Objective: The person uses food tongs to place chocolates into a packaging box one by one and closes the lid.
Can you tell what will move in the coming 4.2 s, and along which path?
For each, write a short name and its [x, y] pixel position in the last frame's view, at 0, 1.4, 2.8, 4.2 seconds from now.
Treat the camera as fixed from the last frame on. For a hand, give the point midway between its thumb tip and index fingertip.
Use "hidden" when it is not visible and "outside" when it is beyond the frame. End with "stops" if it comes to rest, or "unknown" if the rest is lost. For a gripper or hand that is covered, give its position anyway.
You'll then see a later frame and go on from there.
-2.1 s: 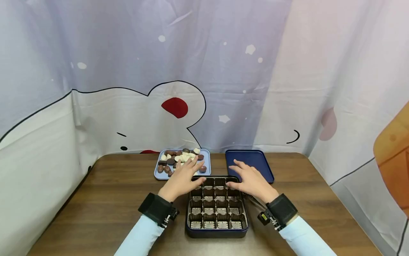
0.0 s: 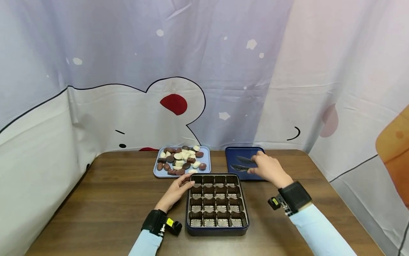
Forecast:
metal food tongs: [251, 164] [218, 163] [213, 171] [208, 155]
round brown chocolate: [203, 166] [203, 165] hidden [197, 184]
right hand: [252, 169] [215, 165] [212, 173] [208, 158]

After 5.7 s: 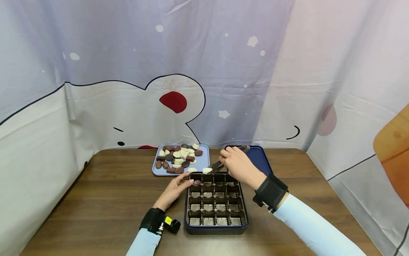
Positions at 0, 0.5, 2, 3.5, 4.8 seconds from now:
metal food tongs: [226, 160] [226, 167] [208, 163] [231, 165] [230, 165]
white chocolate: [207, 171] [208, 177] [208, 183] stops
white chocolate: [192, 170] [192, 170] [192, 169] [213, 167] [219, 184]
right hand: [226, 163] [228, 170] [205, 165] [231, 164] [229, 166]

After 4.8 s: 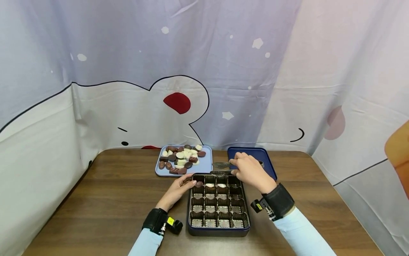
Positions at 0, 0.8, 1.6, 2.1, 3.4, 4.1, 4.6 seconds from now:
metal food tongs: [233, 167] [210, 156] [213, 156] [231, 156] [236, 159] [215, 157] [213, 163]
brown chocolate piece: [194, 159] [194, 159] [195, 159] [211, 161] [232, 184] stops
right hand: [231, 168] [211, 158] [214, 157] [233, 154] [236, 160] [214, 161] [212, 165]

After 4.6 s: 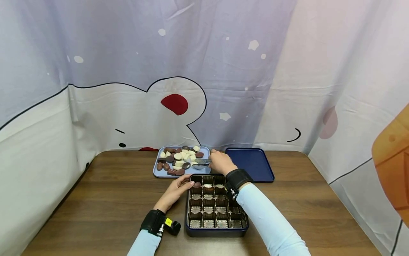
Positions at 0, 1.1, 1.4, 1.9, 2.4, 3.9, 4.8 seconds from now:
metal food tongs: [211, 164] [221, 163] [219, 178] [217, 185] [216, 186] [201, 162] [213, 158]
white chocolate: [194, 164] [201, 165] [198, 183] [196, 193] [196, 197] stops
dark oval chocolate: [186, 166] [186, 166] [186, 166] [186, 166] [186, 166] [187, 166] [197, 161]
right hand: [210, 166] [221, 164] [220, 177] [218, 185] [217, 185] [199, 163] [214, 159]

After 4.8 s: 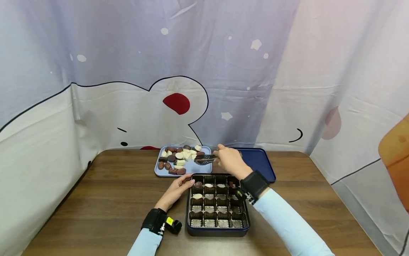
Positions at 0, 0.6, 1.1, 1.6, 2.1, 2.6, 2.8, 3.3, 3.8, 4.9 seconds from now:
metal food tongs: [215, 158] [229, 173] [229, 184] [225, 177] [211, 162] [202, 166] [200, 167] [198, 169] [201, 164] [242, 181]
dark oval chocolate: [199, 161] [211, 176] [211, 188] [209, 197] stops
brown oval chocolate: [181, 171] [181, 171] [181, 171] [181, 171] [181, 171] [181, 171] [181, 171] [181, 172] [184, 169] [219, 188]
right hand: [215, 159] [230, 174] [231, 186] [225, 178] [210, 165] [201, 169] [198, 169] [198, 171] [200, 168] [244, 182]

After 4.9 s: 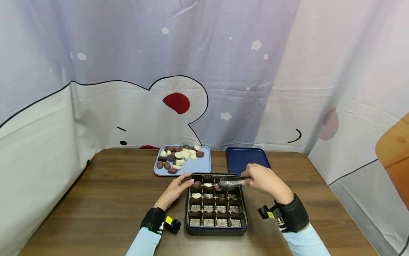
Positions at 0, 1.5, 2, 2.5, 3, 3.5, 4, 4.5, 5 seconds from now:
metal food tongs: [242, 181] [226, 154] [217, 154] [215, 154] [218, 153] [229, 154] [243, 165] [254, 184] [253, 181]
brown oval chocolate: [200, 154] [200, 154] [200, 154] [200, 154] [203, 153] [212, 151] [222, 163] [233, 185] [233, 195]
right hand: [243, 181] [227, 152] [218, 154] [216, 156] [218, 156] [230, 154] [244, 165] [257, 184] [255, 180]

